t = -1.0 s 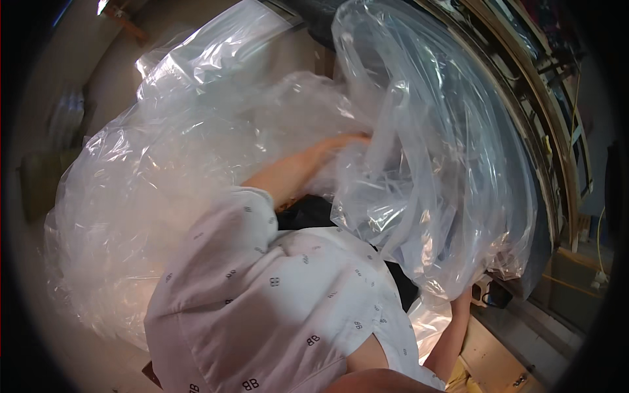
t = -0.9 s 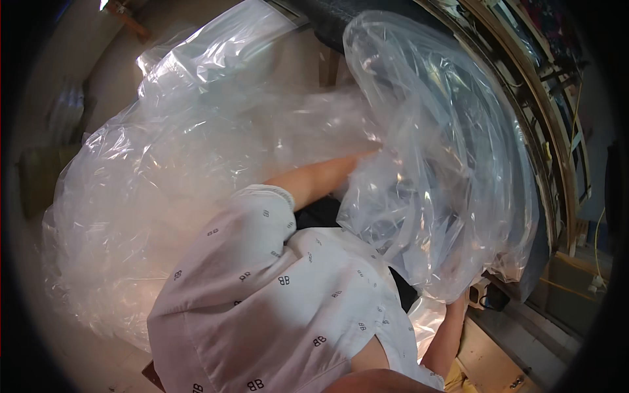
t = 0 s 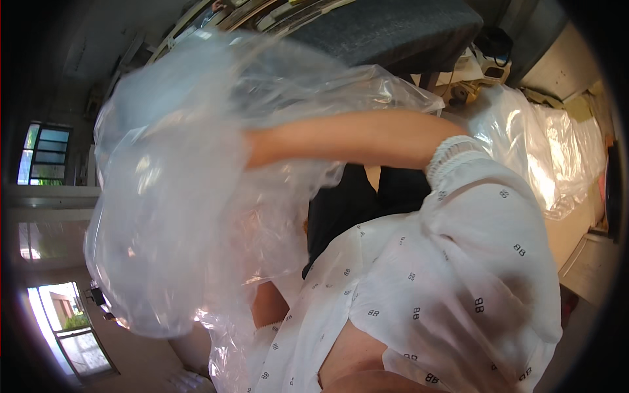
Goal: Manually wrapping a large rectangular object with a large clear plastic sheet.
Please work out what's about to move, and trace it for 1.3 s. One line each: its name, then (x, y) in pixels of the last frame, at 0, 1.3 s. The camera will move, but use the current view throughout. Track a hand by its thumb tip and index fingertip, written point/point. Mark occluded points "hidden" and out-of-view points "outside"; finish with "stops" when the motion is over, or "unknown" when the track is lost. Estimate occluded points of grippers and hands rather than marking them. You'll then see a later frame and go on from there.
large clear plastic sheet: (187, 177) (241, 287)
right hand: (197, 180)/(177, 179) (387, 11)/(382, 11)

